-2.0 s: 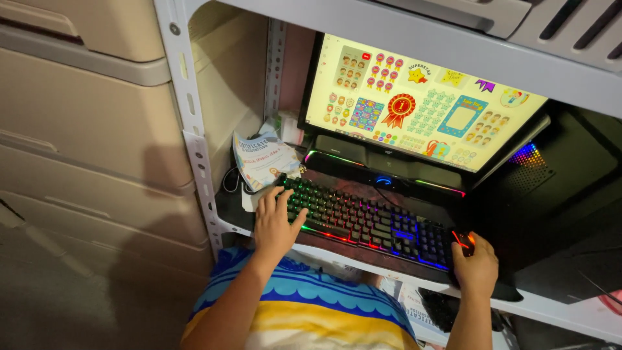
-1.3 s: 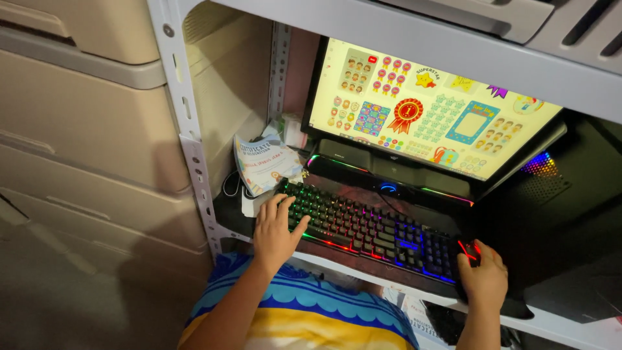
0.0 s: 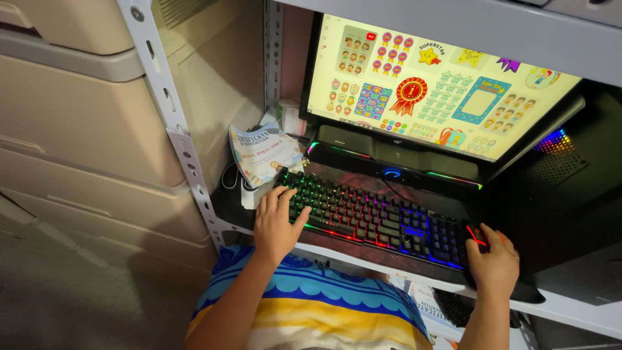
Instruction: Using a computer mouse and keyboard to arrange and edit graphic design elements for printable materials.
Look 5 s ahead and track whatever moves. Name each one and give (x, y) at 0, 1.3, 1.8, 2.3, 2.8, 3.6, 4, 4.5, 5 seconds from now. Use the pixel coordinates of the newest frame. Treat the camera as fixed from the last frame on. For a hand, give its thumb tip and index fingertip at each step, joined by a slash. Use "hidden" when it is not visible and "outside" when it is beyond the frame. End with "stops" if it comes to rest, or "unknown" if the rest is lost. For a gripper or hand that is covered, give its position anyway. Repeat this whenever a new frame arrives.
right hand: (473, 241)/(484, 224) (471, 239)/(491, 228) (472, 240)/(491, 229) (473, 239)/(491, 228) (476, 239)/(498, 224) (470, 238)/(486, 224) stops

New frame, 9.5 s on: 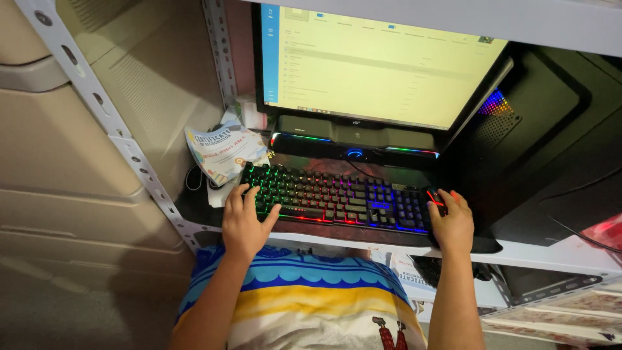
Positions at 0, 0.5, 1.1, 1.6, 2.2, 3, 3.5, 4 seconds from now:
left hand: (278, 204)/(256, 188) (277, 203)/(256, 187) (319, 274)/(318, 261) outside/(513, 338) (268, 222)/(253, 187) (271, 219)/(271, 184) (285, 218)/(251, 170) (285, 216)/(251, 171)

